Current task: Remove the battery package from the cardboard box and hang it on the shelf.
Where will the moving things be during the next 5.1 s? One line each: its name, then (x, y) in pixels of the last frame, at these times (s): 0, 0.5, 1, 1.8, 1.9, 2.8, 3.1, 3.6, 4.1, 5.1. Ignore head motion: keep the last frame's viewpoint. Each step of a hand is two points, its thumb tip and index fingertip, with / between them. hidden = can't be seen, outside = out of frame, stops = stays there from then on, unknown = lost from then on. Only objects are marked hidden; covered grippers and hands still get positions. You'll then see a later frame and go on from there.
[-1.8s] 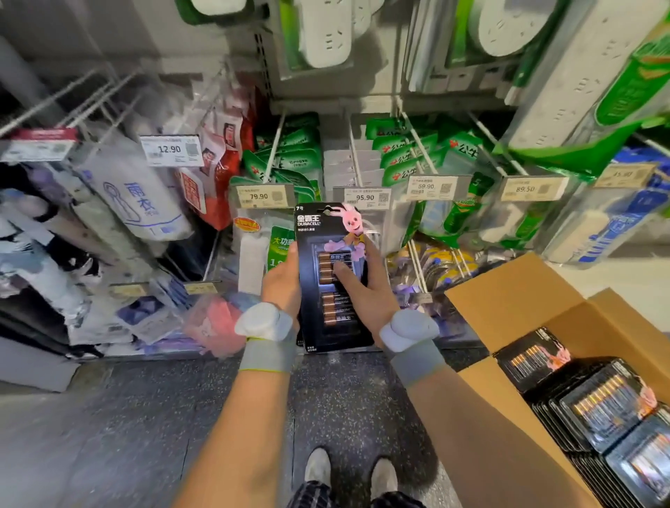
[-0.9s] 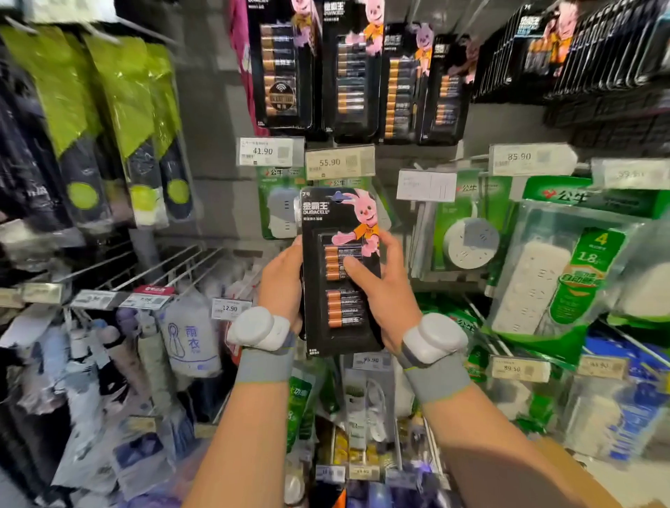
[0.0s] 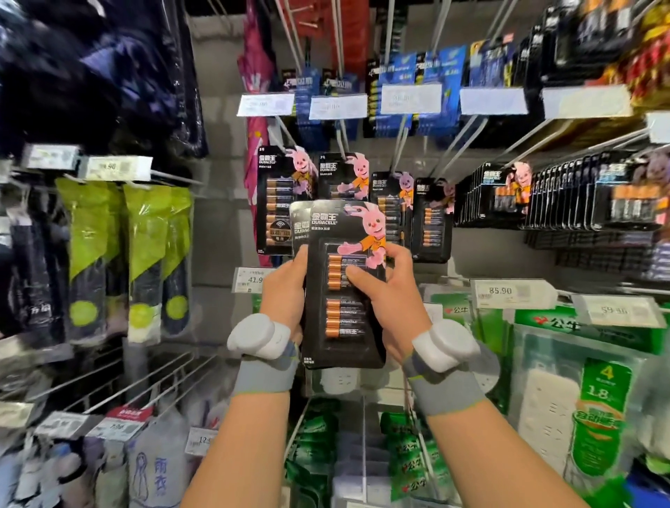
black Duracell battery pack: (345, 284) (321, 227) (330, 203) (338, 198) (341, 198) (343, 214) (343, 191) (343, 201) (345, 203) (346, 208)
black Duracell battery pack: (330, 283) (290, 240) (286, 230) (275, 232) (275, 231) (271, 233) (275, 231) (277, 231) (281, 233) (299, 228)
left hand: (311, 243)/(329, 264) (271, 201)/(283, 225) (265, 195)/(274, 214) (252, 200)/(263, 217) (252, 200)/(264, 217) (248, 202)/(260, 220) (253, 199)/(264, 218) (255, 201)/(268, 217) (259, 201)/(265, 222) (278, 197)/(286, 215)
right hand: (346, 267)/(371, 245) (318, 211)/(343, 194) (323, 186)/(347, 169) (334, 182)/(356, 166) (338, 183)/(360, 167) (336, 197)/(355, 181) (339, 180)/(359, 162) (341, 187)/(358, 172) (351, 212)/(360, 216) (362, 209)/(370, 222)

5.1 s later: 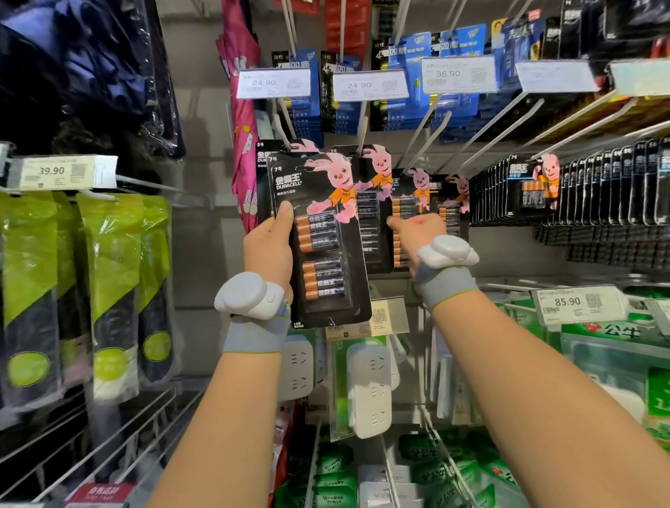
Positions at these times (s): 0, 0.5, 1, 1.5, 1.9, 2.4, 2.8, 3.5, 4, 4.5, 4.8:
black Duracell battery pack: (319, 240) (337, 238) (351, 241) (364, 234) (370, 199) (368, 204) (361, 203) (367, 209) stops
black Duracell battery pack: hidden hidden (332, 236) (311, 240) (305, 240) (295, 242) (283, 243) (305, 243) (307, 242) (332, 244) (349, 236)
left hand: (292, 202)/(303, 225) (315, 194)/(320, 223) (299, 195)/(322, 229) (287, 212)/(295, 235) (281, 211)/(292, 234) (270, 213)/(282, 240) (255, 213)/(271, 236) (277, 214)/(288, 239) (281, 213)/(290, 236) (307, 215)/(318, 238) (322, 208)/(338, 230)
right hand: (387, 213)/(401, 228) (354, 205)/(360, 221) (368, 205)/(362, 217) (382, 195)/(380, 210) (388, 164)/(390, 178) (385, 170)/(387, 183) (378, 190)/(378, 196) (385, 213)/(387, 212) (379, 219)/(391, 231) (363, 207)/(361, 225) (370, 227)/(365, 238)

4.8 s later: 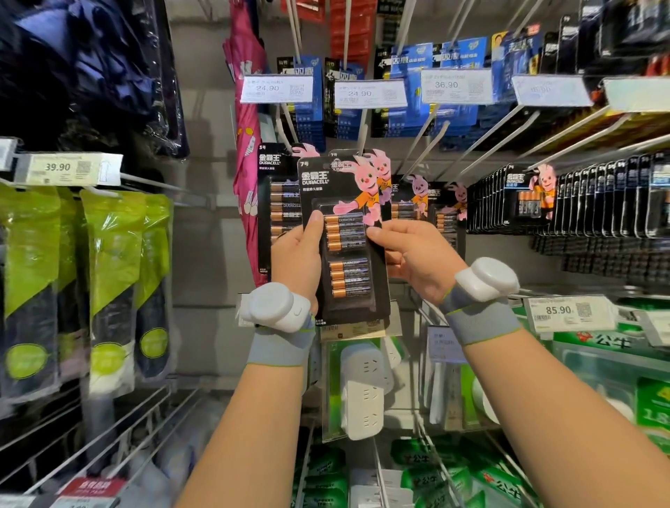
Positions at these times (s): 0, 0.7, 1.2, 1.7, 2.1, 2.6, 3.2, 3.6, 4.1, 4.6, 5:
black Duracell battery pack: (345, 240) (369, 204) (363, 211) (362, 214) (360, 214) (358, 214) (358, 214) (358, 214) hidden hidden hidden
left hand: (320, 211)/(336, 233) (328, 227)/(332, 218) (320, 233)/(321, 221) (316, 236)/(319, 222) (308, 240)/(318, 229) (321, 232)/(333, 223) (410, 277)/(426, 272) (553, 390)/(575, 395) outside outside outside
right hand: (367, 232)/(362, 242) (389, 194)/(382, 210) (382, 206)/(386, 207) (379, 209)/(387, 209) (380, 210)/(389, 220) (401, 221)/(398, 227) (487, 285)/(495, 299) (636, 403)/(654, 424) outside outside outside

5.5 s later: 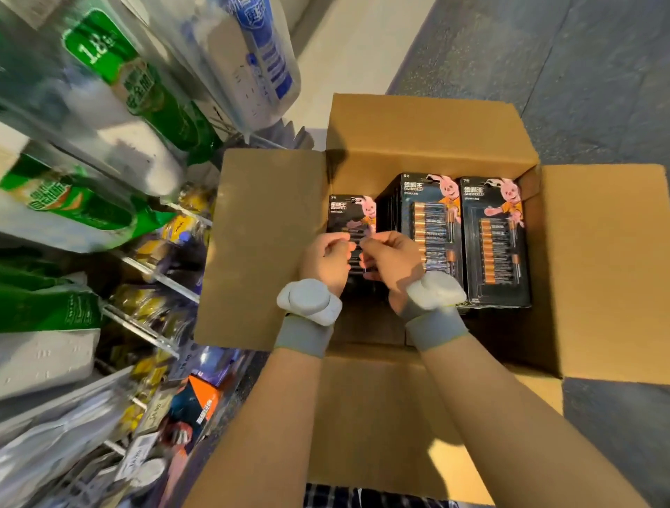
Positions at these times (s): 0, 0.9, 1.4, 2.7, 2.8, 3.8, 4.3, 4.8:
black Duracell battery pack: (352, 241) (349, 235) (349, 230) (314, 240) (315, 238) (316, 244) stops
black Duracell battery pack: hidden hidden hidden (352, 243) (353, 242) (355, 235) (376, 209) (315, 244)
left hand: (341, 244)/(346, 239) (333, 260)/(334, 264) (334, 260)/(329, 268) (318, 236)/(309, 234) (319, 236)/(312, 233) (320, 241)/(314, 238) (310, 237)/(311, 242) (309, 221)/(315, 233)
right hand: (362, 242)/(364, 244) (359, 260)/(371, 250) (368, 252)/(363, 253) (347, 268)/(365, 268) (348, 269)/(371, 270) (365, 246)/(366, 256) (405, 225)/(404, 247) (353, 258)/(356, 281)

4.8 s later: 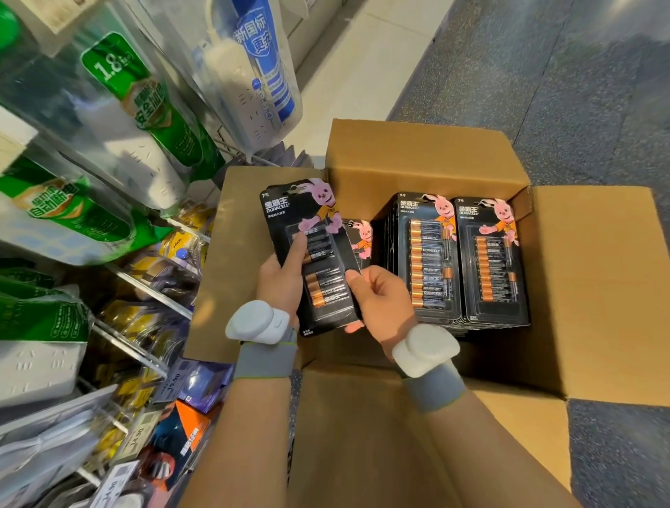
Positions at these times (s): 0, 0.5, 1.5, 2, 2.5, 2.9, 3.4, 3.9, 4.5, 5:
black Duracell battery pack: (311, 260) (294, 247) (294, 242) (291, 254) hidden hidden hidden hidden hidden hidden
black Duracell battery pack: (312, 257) (302, 245) (303, 242) (301, 253) (327, 260) (325, 263) hidden hidden hidden hidden
black Duracell battery pack: (351, 265) (351, 265) (350, 256) (355, 245) (380, 245) (352, 257) (340, 262) (294, 285) (116, 394) outside
left hand: (306, 234)/(312, 246) (302, 217)/(299, 235) (302, 225)/(298, 227) (297, 234)/(295, 236) (320, 235)/(321, 244) (295, 227)/(325, 251) (309, 230)/(330, 251) (250, 262)/(281, 281) outside/(90, 393) unknown
right hand: (350, 272)/(353, 295) (370, 253)/(364, 275) (355, 279)/(352, 291) (370, 257)/(370, 271) (418, 245)/(408, 264) (385, 259)/(403, 294) (369, 266)/(397, 296) (301, 242)/(313, 242) (82, 341)/(110, 336) outside

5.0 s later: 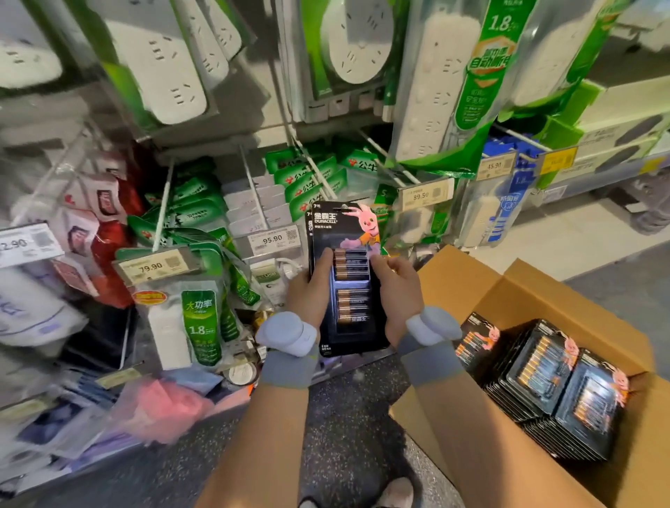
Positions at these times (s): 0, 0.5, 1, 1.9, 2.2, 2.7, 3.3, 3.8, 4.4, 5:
black Duracell battery pack: (347, 279) (286, 265) (129, 175) outside hidden hidden hidden hidden outside outside
left hand: (326, 246)/(341, 270) (231, 232)/(258, 245) outside/(112, 141) unknown
right hand: (370, 252)/(373, 273) (301, 230)/(316, 260) (162, 97)/(180, 148) unknown

